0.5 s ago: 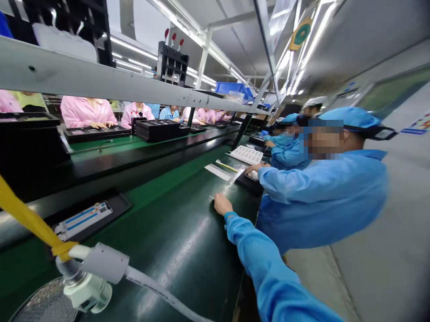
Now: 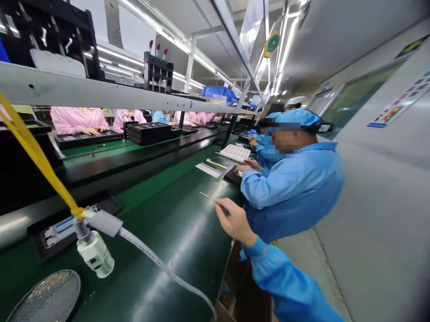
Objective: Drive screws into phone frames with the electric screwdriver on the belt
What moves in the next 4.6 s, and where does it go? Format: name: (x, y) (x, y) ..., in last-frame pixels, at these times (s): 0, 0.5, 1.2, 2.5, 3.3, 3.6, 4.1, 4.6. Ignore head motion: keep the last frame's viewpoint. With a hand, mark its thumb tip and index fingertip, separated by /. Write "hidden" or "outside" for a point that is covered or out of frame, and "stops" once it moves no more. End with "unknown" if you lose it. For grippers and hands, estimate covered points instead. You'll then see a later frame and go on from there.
white electric screwdriver: (96, 254) (96, 254) (122, 237) (4, 292) outside outside outside outside
right hand: (216, 207)/(212, 204) outside/(142, 318) (98, 254)/(113, 233) outside outside outside outside outside

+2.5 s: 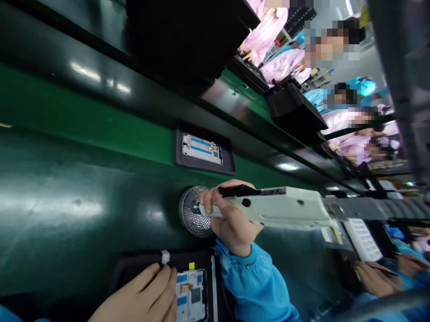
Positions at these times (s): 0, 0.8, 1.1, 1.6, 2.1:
white electric screwdriver: (272, 207) (286, 225) hidden hidden outside
left hand: (171, 313)/(174, 296) (170, 313)/(178, 296) outside/(174, 301) outside/(176, 303) outside/(177, 305)
right hand: (219, 196)/(228, 187) (240, 207)/(245, 190) unknown

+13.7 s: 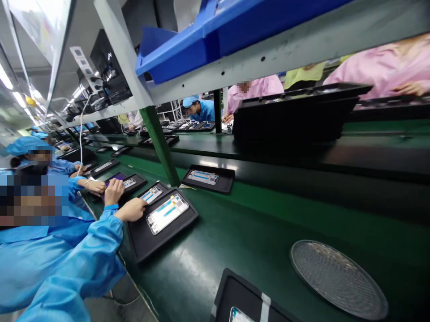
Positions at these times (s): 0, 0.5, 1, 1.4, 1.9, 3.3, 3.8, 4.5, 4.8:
black tray with white tape strips: (252, 302) (252, 302) (252, 302) outside outside (272, 175) stops
silver phone frame with blue strips: (241, 317) (241, 317) (241, 317) outside outside (266, 176) (266, 176) (266, 176) (261, 173)
plain black tray holding a phone frame: (207, 178) (207, 178) (207, 178) (207, 178) (207, 178) (194, 170) (212, 181) hidden hidden
plain black tray holding a phone frame: hidden (150, 194) (162, 201) stops

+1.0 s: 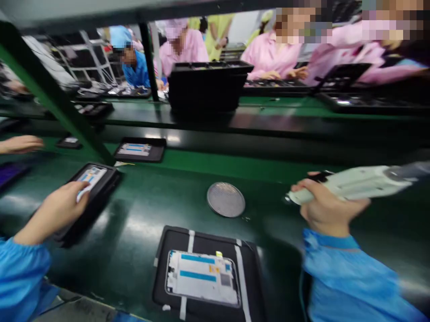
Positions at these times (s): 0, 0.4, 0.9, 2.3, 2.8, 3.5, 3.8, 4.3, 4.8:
white electric screwdriver: (346, 185) (354, 185) (361, 187) hidden (356, 186) (366, 189) (360, 186) (327, 225) (343, 243)
black tray with white tape strips: (207, 275) (205, 276) (210, 278) (189, 139) stops
silver phone frame with blue strips: (203, 278) (200, 274) (205, 276) (189, 142) (189, 142) (189, 142) (186, 140) (277, 182) (292, 204)
plain black tray holding a phone frame: (139, 149) (139, 149) (139, 149) (130, 146) (148, 155) hidden hidden hidden (178, 251)
left hand: (103, 193)/(99, 185) (191, 231)/(195, 231) (192, 233)/(190, 235) (139, 162)/(137, 158) (150, 173)/(158, 172) unknown
right hand: (318, 165)/(318, 171) (310, 177)/(319, 177) (315, 178)/(331, 181) unknown

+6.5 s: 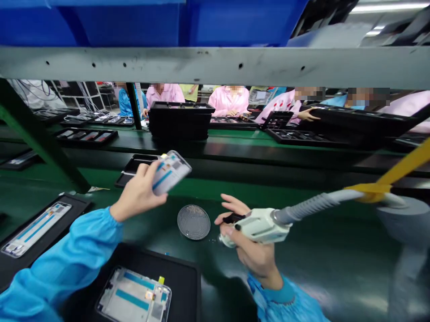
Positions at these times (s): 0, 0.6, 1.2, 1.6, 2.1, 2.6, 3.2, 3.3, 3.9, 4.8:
white electric screwdriver: (257, 227) (278, 208) (221, 203) (205, 191) (201, 193) (202, 192) (209, 211) (210, 218) (181, 232) (172, 238)
silver phone frame with blue strips: (168, 174) (124, 169) stops
left hand: (161, 193)/(159, 163) (155, 237)/(159, 233) (161, 256)/(176, 255) (173, 274)/(178, 269) (169, 303)/(174, 297) (167, 309)/(176, 292) outside/(171, 295) outside/(171, 297) (167, 319)/(175, 288) (168, 307)/(174, 288)
right hand: (226, 223)/(224, 205) (247, 201)/(251, 197) (204, 202)/(206, 195) (186, 195)/(192, 186) (184, 196)/(188, 190) (185, 195)/(189, 188) (201, 211)/(201, 200) (205, 217)/(204, 205) (174, 238)/(173, 227) (165, 248)/(163, 234)

